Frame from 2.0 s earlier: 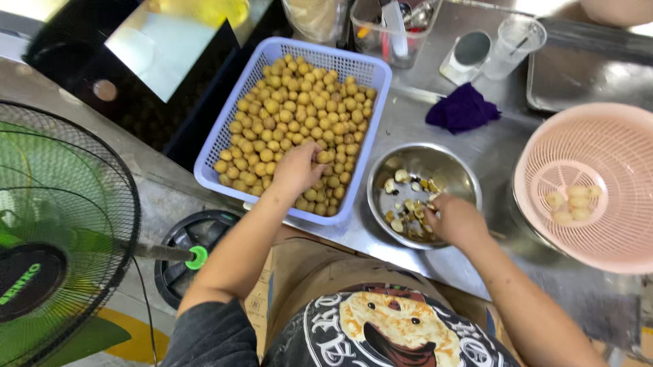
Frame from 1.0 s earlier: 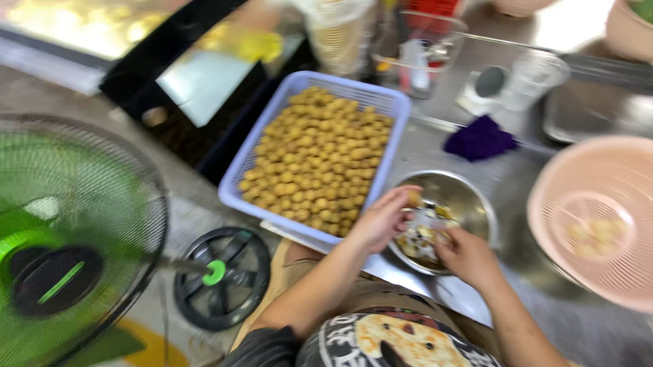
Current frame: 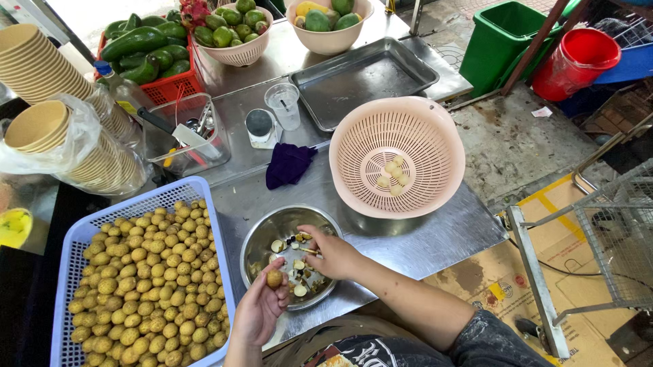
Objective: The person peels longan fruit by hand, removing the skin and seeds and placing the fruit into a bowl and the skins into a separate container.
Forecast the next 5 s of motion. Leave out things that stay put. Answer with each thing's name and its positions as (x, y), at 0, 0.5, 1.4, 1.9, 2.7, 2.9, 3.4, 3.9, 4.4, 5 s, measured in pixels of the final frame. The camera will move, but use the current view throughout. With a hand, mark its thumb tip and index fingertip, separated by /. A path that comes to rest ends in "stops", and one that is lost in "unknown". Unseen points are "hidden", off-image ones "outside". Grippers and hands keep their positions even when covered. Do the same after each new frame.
thin gold metal pitting tool: (308, 251) (307, 253) (304, 255) (296, 251) (287, 247) (290, 252) (296, 249) (275, 264) (272, 266) (313, 268)
longan fruit: (274, 277) (277, 263) (260, 272) (262, 270) (275, 265) (274, 265) (266, 265) (257, 262) (259, 264) (268, 276)
left hand: (263, 272)/(282, 261) (267, 270)/(273, 255) (260, 274)/(268, 258) (266, 271)/(272, 259) (271, 277)/(268, 254) (270, 276)/(265, 255) (264, 277)/(261, 256) (259, 273)/(251, 256) (264, 273)/(253, 261) (255, 270)/(267, 271)
right hand: (307, 261)/(302, 232) (309, 254)/(303, 248) (276, 278)/(252, 268) (273, 274)/(256, 267) (285, 254)/(278, 251) (277, 260)/(273, 258) (295, 257)/(291, 241) (282, 269)/(275, 264) (276, 268)/(272, 264) (276, 279)/(285, 275)

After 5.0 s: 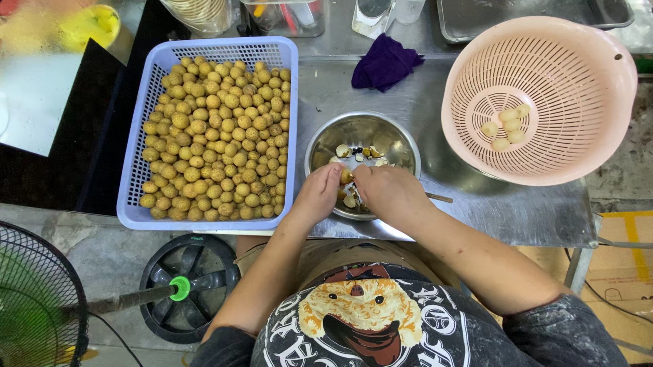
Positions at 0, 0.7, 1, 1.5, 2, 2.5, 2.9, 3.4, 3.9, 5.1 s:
thin gold metal pitting tool: (400, 189) (405, 181) (406, 180) (362, 175) (387, 172) (378, 154) (376, 162) (376, 152) (375, 158) (375, 159)
longan fruit: (345, 175) (345, 179) (349, 178) (346, 176) (345, 165) (354, 163) (341, 147) (352, 157) (351, 152) (354, 168)
left hand: (337, 164)/(343, 171) (340, 162)/(344, 180) (340, 162)/(343, 191) (336, 159)/(351, 183) (338, 163)/(347, 169) (351, 168)/(357, 156) (336, 156)/(334, 139) (351, 167)/(347, 150) (348, 163)/(346, 148) (346, 171)/(350, 164)
right hand: (358, 182)/(367, 182) (364, 187)/(368, 184) (364, 185)/(361, 176) (361, 179)/(361, 185) (375, 177)/(377, 173) (365, 164)/(366, 158) (365, 168)/(364, 162) (362, 160)/(363, 159) (366, 160)/(365, 155) (359, 168)/(357, 164)

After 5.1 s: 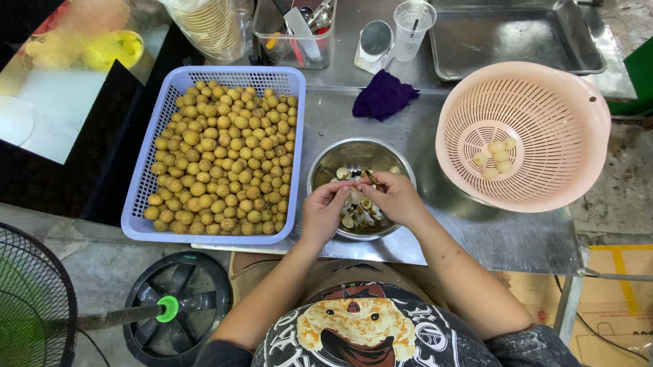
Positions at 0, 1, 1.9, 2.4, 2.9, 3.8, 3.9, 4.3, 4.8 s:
thin gold metal pitting tool: (374, 181) (383, 209) (483, 157) (482, 165) (415, 191) (368, 197) (407, 208) (366, 199) (405, 210)
left hand: (347, 192)/(351, 185) (339, 181)/(339, 179) (256, 136)/(252, 129) (218, 94)/(210, 75) (257, 182)/(271, 163) (334, 189)/(341, 174) (343, 190)/(349, 176) (342, 192)/(355, 185) (349, 197)/(358, 190)
right hand: (360, 189)/(358, 185) (370, 185)/(362, 182) (457, 168)/(474, 146) (457, 175)/(470, 153) (413, 200)/(409, 190) (376, 207)/(360, 185) (374, 206)/(358, 179) (371, 208)/(350, 183) (373, 199)/(360, 180)

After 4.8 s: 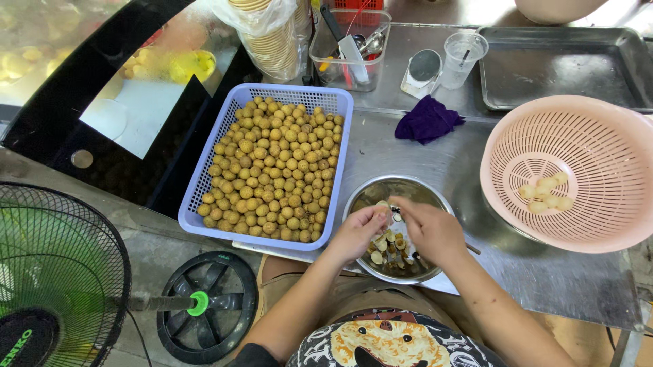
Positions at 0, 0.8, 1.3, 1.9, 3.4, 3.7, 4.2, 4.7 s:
thin gold metal pitting tool: (437, 229) (402, 212) (394, 214) (404, 220) (408, 234) (412, 228) (406, 231) (402, 223)
longan fruit: (383, 209) (379, 204) (381, 207) (389, 218) (398, 234) (402, 228) (398, 230) (380, 220)
left hand: (381, 212)/(389, 206) (379, 213)/(377, 192) (381, 216)/(379, 194) (393, 226)/(390, 214) (399, 220)/(396, 236) (398, 224)/(401, 233) (395, 221)/(391, 242) (377, 210)/(389, 228)
right hand: (405, 215)/(393, 196) (405, 219)/(405, 208) (397, 222)/(392, 213) (404, 226)/(409, 220) (413, 241)/(413, 231) (415, 235)/(416, 224) (414, 240)/(414, 233) (401, 228)/(401, 239)

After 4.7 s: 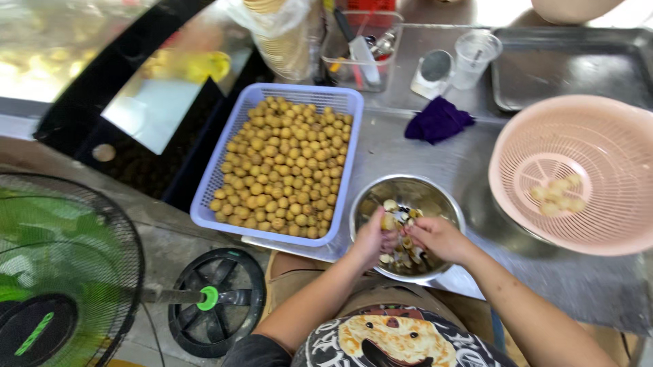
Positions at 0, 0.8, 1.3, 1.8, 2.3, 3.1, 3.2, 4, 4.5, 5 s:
thin gold metal pitting tool: (410, 224) (426, 215) (418, 218) (435, 215) (544, 189) (417, 222) (455, 234) (449, 231) (414, 221) (404, 214)
longan fruit: (389, 221) (400, 221) (396, 217) (401, 219) (514, 176) hidden hidden hidden hidden hidden
longan fruit: hidden hidden hidden hidden hidden (389, 203) (394, 207) (394, 209) (398, 216) (392, 205)
left hand: (386, 211)/(398, 229) (396, 224)/(402, 213) (392, 218)/(386, 211) (406, 220)/(407, 212) (387, 221)/(384, 201) (379, 203)/(385, 197) (386, 206)/(396, 199) (391, 209)/(400, 210) (392, 217)/(403, 206) (388, 212)/(391, 195)
right hand: (409, 229)/(409, 240) (410, 217)/(408, 214) (404, 223)/(405, 213) (414, 222)/(416, 215) (525, 179)/(525, 176) (420, 234)/(409, 213) (418, 230)/(405, 202) (413, 227)/(400, 208) (417, 226)/(410, 210) (411, 225)/(405, 220)

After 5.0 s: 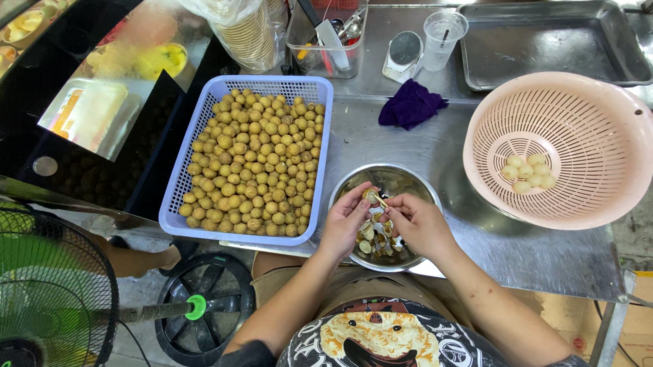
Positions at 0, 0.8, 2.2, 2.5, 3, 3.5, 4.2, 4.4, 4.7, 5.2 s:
thin gold metal pitting tool: (383, 203) (424, 229) (422, 223) (424, 225) (393, 218) (404, 205) (392, 213) (408, 209) (423, 202) (530, 166)
longan fruit: (370, 195) (369, 217) (368, 222) (374, 219) (374, 221) (376, 212) (370, 197) (386, 210) (402, 212) hidden
left hand: (366, 202)/(369, 184) (368, 199)/(373, 223) (359, 198)/(368, 223) (367, 207)/(366, 223) (369, 207)/(376, 226) (372, 219)/(377, 204) (366, 204)/(365, 188) (383, 221)/(380, 204) (399, 227)/(388, 212) (310, 155)/(298, 145)
right hand: (390, 214)/(384, 209) (384, 226)/(392, 223) (380, 226)/(382, 219) (382, 227)/(385, 224) (386, 226)/(384, 235) (398, 215)/(400, 215) (385, 221)/(385, 208) (395, 223)/(392, 205) (410, 215)/(408, 206) (502, 171)/(525, 155)

